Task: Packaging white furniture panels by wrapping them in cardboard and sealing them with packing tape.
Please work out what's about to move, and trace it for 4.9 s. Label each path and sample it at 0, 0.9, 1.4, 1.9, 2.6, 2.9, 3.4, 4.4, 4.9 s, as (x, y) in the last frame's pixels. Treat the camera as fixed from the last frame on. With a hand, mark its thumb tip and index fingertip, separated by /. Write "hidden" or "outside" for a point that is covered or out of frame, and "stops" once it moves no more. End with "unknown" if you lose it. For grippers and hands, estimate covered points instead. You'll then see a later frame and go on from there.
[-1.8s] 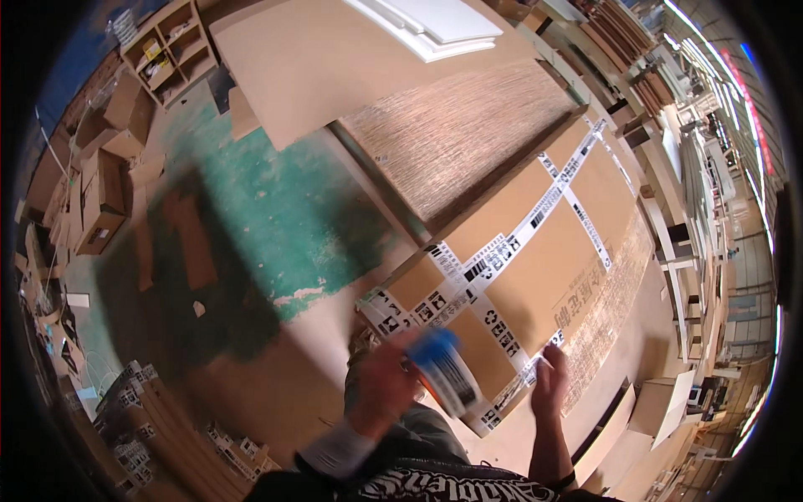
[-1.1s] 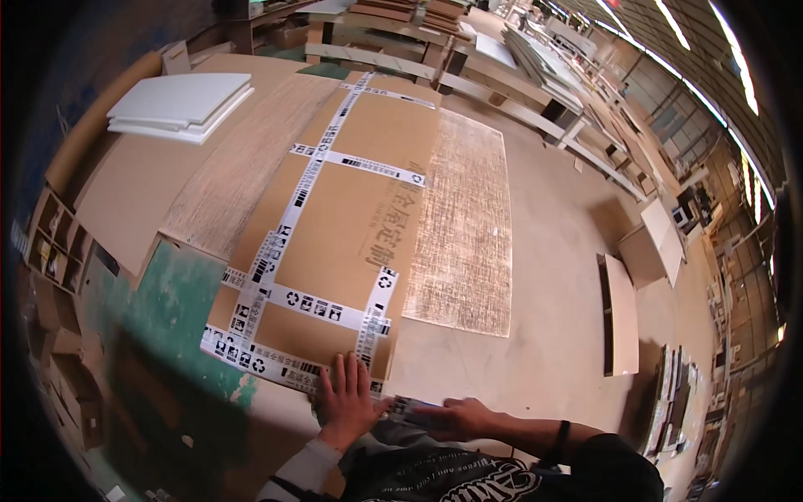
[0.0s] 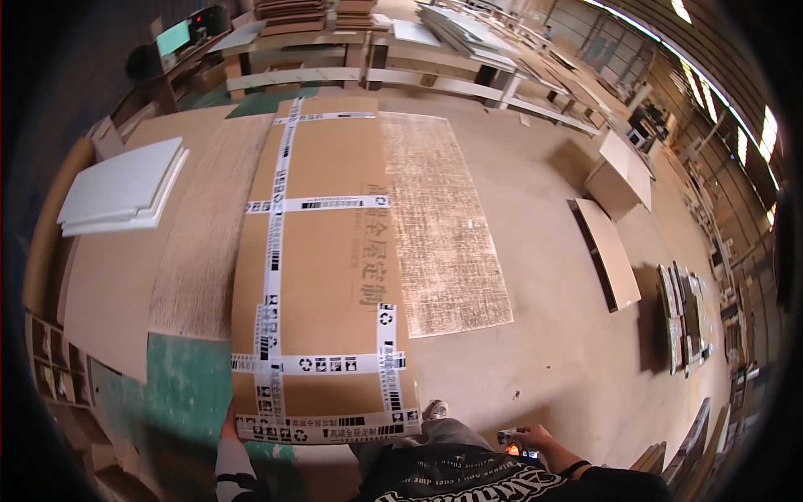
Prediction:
taped cardboard box: (324, 257) (437, 237) (402, 227) (393, 214) (408, 223) (394, 237) (414, 281) (429, 298) (424, 305)
orange and blue tape dispenser: (517, 446) (576, 413) (495, 287) (457, 230) stops
left hand: (231, 394)/(247, 394) (554, 349)/(561, 356) (362, 189)/(346, 171) (339, 147)/(326, 144) (224, 300)/(215, 298) (244, 300)/(231, 307) (315, 383)/(293, 389) (349, 431)/(341, 415) (338, 417)/(331, 405)
right hand: (512, 436)/(518, 433) (572, 415)/(571, 415) (504, 316)/(510, 291) (467, 301)/(482, 292) (470, 252)/(474, 241) (461, 257)/(470, 249) (471, 383)/(476, 361) (476, 428)/(478, 410) (479, 415)/(478, 405)

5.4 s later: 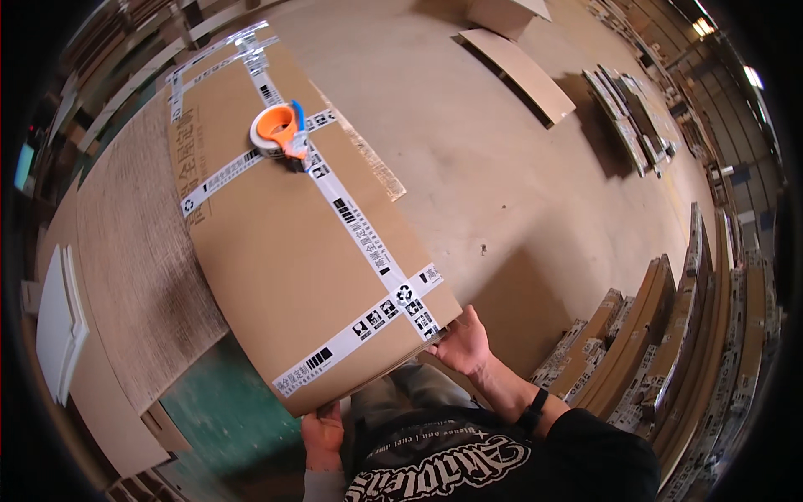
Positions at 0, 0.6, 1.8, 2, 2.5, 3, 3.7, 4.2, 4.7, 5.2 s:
taped cardboard box: (295, 226) (286, 223) (279, 205) (287, 207) (299, 223) (300, 224) (263, 229) (276, 247) (322, 248) (380, 269)
orange and blue tape dispenser: (280, 131) (280, 131) (373, 213) (424, 267) (425, 346) (432, 350) (280, 331) (349, 406) (350, 383) (464, 371)
left hand: (306, 398)/(313, 388) (420, 337)/(430, 311) (433, 336)/(429, 305) (423, 328)/(395, 289) (418, 344)/(419, 318) (353, 378)/(364, 351) (327, 397)/(305, 369) (313, 403)/(323, 388) (330, 413)/(338, 392) (461, 289)/(447, 284)
right hand: (466, 306)/(435, 304) (461, 285)/(419, 320) (357, 191)/(363, 184) (397, 255)/(404, 239) (421, 355)/(420, 332) (428, 367)/(434, 345) (258, 306)/(275, 298) (350, 426)/(353, 400) (345, 402)/(351, 379) (462, 377)/(472, 349)

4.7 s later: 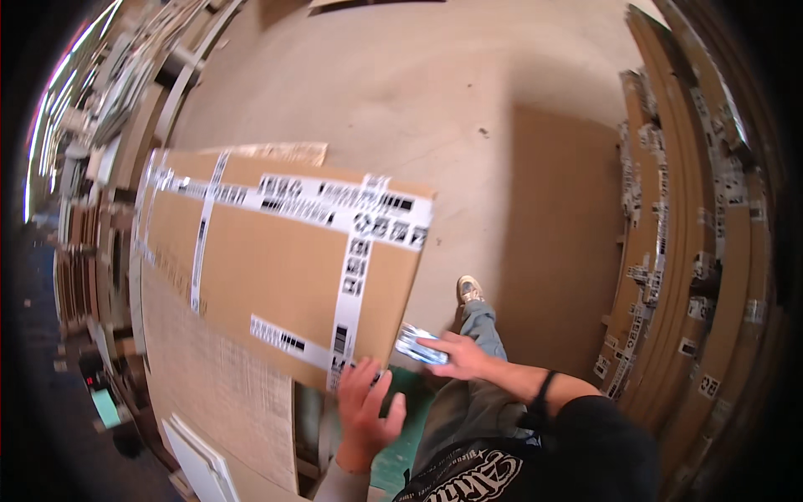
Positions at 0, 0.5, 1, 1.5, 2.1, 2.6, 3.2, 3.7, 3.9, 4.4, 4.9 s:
taped cardboard box: (276, 251) (312, 227) (311, 239) (283, 262) (276, 252) (276, 252) (310, 251) (296, 259) (284, 251) (267, 251) (261, 250)
orange and blue tape dispenser: (423, 346) (501, 256) (448, 347) (383, 458) (398, 421) (431, 242) (443, 301) (414, 386) (391, 431) (315, 416) (486, 382)
left hand: (398, 392)/(387, 366) (435, 178)/(421, 185) (427, 229)/(417, 216) (374, 402)/(376, 371) (282, 334)/(286, 322) (354, 172)/(336, 168) (428, 231)/(389, 213) (385, 299)/(395, 243) (366, 370)/(378, 324) (372, 405)/(358, 381) (308, 355)/(331, 343)
right hand: (432, 368)/(420, 341) (502, 265)/(494, 227) (456, 335)/(444, 303) (379, 457)/(373, 427) (413, 435)/(381, 401) (452, 221)/(437, 199) (446, 286)/(430, 260) (420, 378)/(406, 349) (395, 427)/(382, 401) (324, 399)/(320, 388) (472, 364)/(464, 359)

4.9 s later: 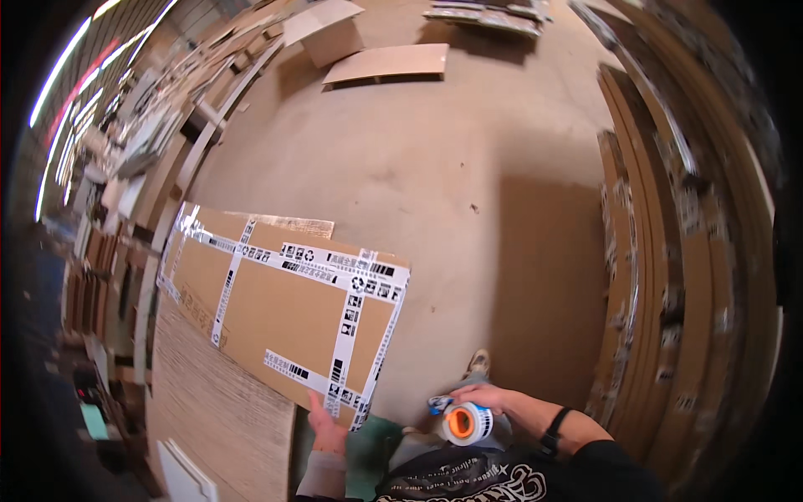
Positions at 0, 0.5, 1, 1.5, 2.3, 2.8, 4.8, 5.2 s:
taped cardboard box: (276, 301) (246, 316) (273, 306) (287, 312) (287, 301) (274, 294) (275, 286) (251, 274)
orange and blue tape dispenser: (463, 420) (337, 411) (341, 395) (379, 288) (341, 351) (317, 391) (448, 192) (315, 422)
left hand: (309, 389)/(329, 383) (361, 421)/(376, 411) (374, 394)/(371, 383) (365, 429)/(357, 418) (398, 326)/(395, 314) (336, 360)/(319, 389) (424, 269)/(399, 268) (334, 433)/(330, 424)
right hand: (450, 404)/(445, 401) (402, 397)/(359, 410) (386, 363)/(358, 380) (422, 253)/(382, 278) (435, 234)/(419, 238) (303, 266)/(290, 267) (437, 166)/(437, 172) (306, 380)/(296, 368)

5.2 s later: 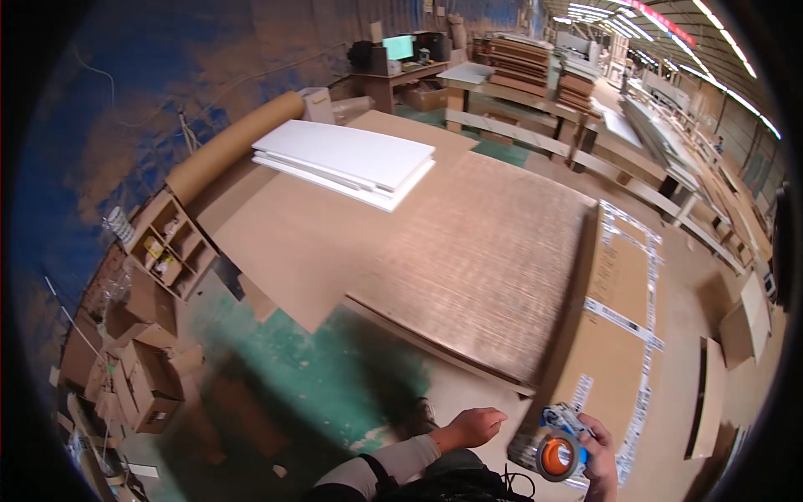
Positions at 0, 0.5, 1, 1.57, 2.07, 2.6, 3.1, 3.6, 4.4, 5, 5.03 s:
orange and blue tape dispenser: (555, 449) (493, 310) (496, 302) stops
large cardboard sheet: (333, 213) (333, 213) (337, 209) (341, 207) (341, 204) (354, 212) (362, 240) (352, 247) (347, 244) (333, 230) (327, 231)
left hand: (495, 425)/(501, 419) (276, 365)/(279, 372) (276, 303)/(288, 308) (284, 337)/(291, 350) (303, 347)/(300, 329) (319, 391)/(305, 382) (322, 417)/(329, 401) (344, 408)/(342, 395) (246, 293)/(258, 298) (216, 262)/(227, 263) (216, 260)/(227, 263)
right hand: (582, 436)/(582, 419) (491, 341)/(506, 320) (401, 275)/(398, 283) (416, 219)/(413, 221) (407, 221)/(410, 229) (423, 233)/(424, 241) (479, 258)/(478, 264) (517, 255)/(518, 264) (351, 441)/(353, 448) (364, 437)/(374, 449) (364, 428)/(377, 440)

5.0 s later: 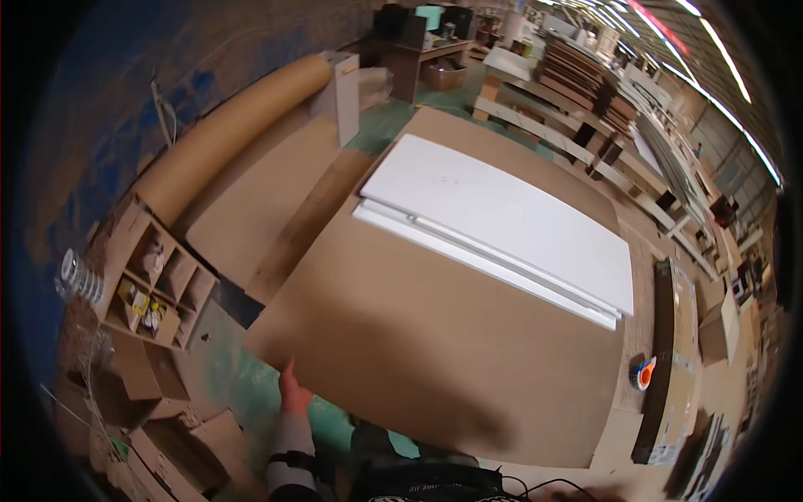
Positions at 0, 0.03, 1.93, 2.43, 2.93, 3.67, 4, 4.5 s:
large cardboard sheet: (452, 289) (442, 289) (463, 294) (463, 294) (463, 294) (463, 294) (463, 294) (470, 278)
utility knife: (570, 481) (570, 481) (488, 391) (508, 398) (565, 413) hidden hidden (531, 419)
cardboard strip: hidden hidden (383, 387) (479, 435) (503, 435) (229, 443) hidden hidden
left hand: (287, 361)/(299, 354) (284, 357)/(296, 351) (328, 440)/(340, 422) (445, 433)/(439, 429) (437, 431)/(435, 428) (259, 478)/(256, 478) (370, 386)/(377, 393) (399, 337)/(410, 337)
right hand: (565, 491)/(569, 494) (573, 486)/(578, 488) (510, 403)/(487, 391) (526, 412)/(506, 395) (580, 420)/(561, 413) outside outside (544, 405)/(527, 403)

